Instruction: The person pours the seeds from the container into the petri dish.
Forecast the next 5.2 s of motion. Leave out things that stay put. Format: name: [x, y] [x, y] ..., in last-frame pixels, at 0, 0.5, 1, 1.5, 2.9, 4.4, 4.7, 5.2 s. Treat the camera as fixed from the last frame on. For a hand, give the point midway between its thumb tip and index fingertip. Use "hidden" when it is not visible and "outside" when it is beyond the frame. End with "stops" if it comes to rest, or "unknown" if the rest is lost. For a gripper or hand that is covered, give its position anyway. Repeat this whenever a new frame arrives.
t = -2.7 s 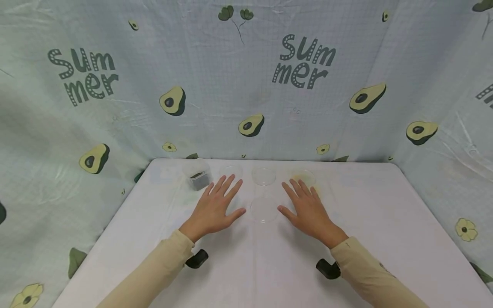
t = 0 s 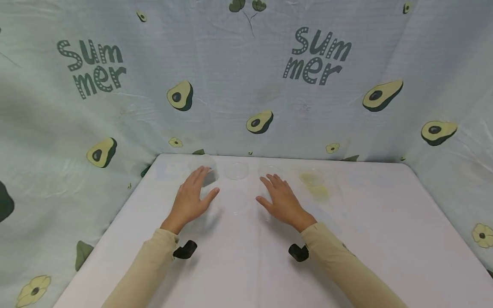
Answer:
left hand: [210, 179] [201, 177] [197, 176] [194, 175] [192, 170] [196, 169] [197, 167] [200, 165]

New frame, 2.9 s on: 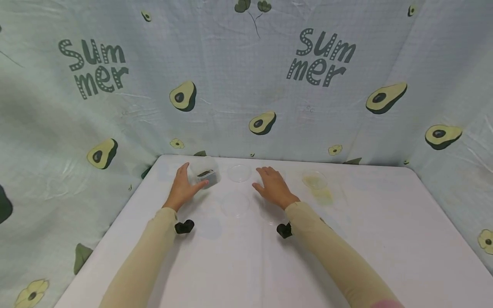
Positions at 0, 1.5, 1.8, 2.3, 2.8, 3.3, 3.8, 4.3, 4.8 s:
left hand: [194, 171] [198, 170] [199, 169] [202, 167] [203, 166] [202, 165] [204, 166] stops

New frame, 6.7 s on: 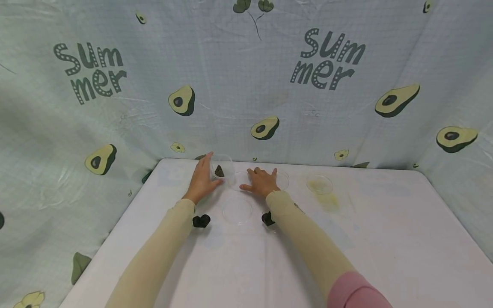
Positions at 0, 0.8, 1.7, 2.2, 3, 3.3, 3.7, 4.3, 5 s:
clear plastic seed container: [222, 169] [224, 169] [227, 171] [227, 172] [229, 172] [229, 172] [230, 171] [232, 170] [234, 170]
left hand: [214, 166] [218, 166] [223, 167] [223, 168] [225, 167] [226, 167] [227, 167] [229, 166] [232, 165]

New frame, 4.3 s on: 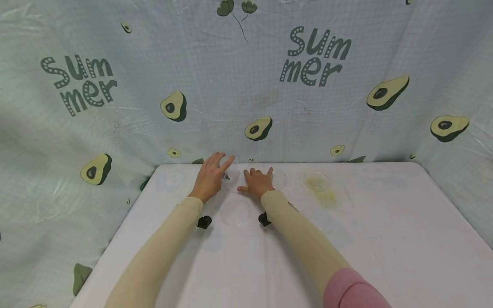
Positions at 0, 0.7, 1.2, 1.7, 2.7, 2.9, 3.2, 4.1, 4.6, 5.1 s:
clear plastic seed container: [227, 172] [229, 172] [229, 171] [230, 171] [227, 170] [223, 170] [218, 170] [206, 173] stops
left hand: [224, 167] [227, 166] [226, 165] [227, 165] [224, 164] [220, 166] [214, 167] [200, 171] stops

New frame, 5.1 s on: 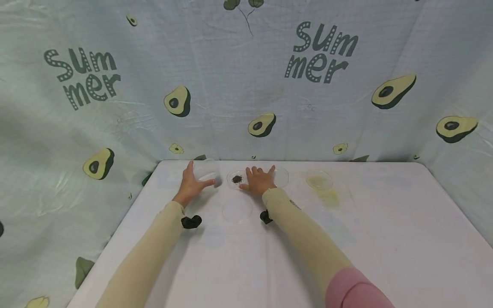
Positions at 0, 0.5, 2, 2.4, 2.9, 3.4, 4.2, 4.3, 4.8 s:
right hand: [241, 178] [241, 177] [240, 177] [239, 177] [240, 176] [238, 180] [232, 200] [233, 202] [235, 208]

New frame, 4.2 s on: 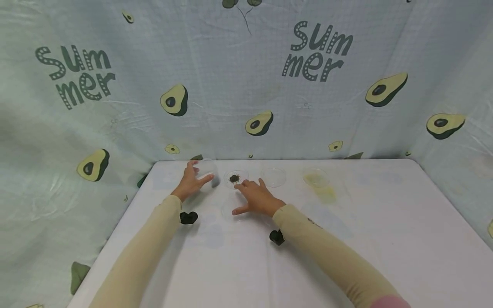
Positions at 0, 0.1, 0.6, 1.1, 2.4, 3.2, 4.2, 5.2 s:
clear petri dish lid: [234, 210] [234, 210] [234, 210] [235, 211] [236, 203] [240, 191] [238, 186] [238, 183]
right hand: [231, 200] [231, 202] [233, 207] [234, 211] [237, 201] [238, 189] stops

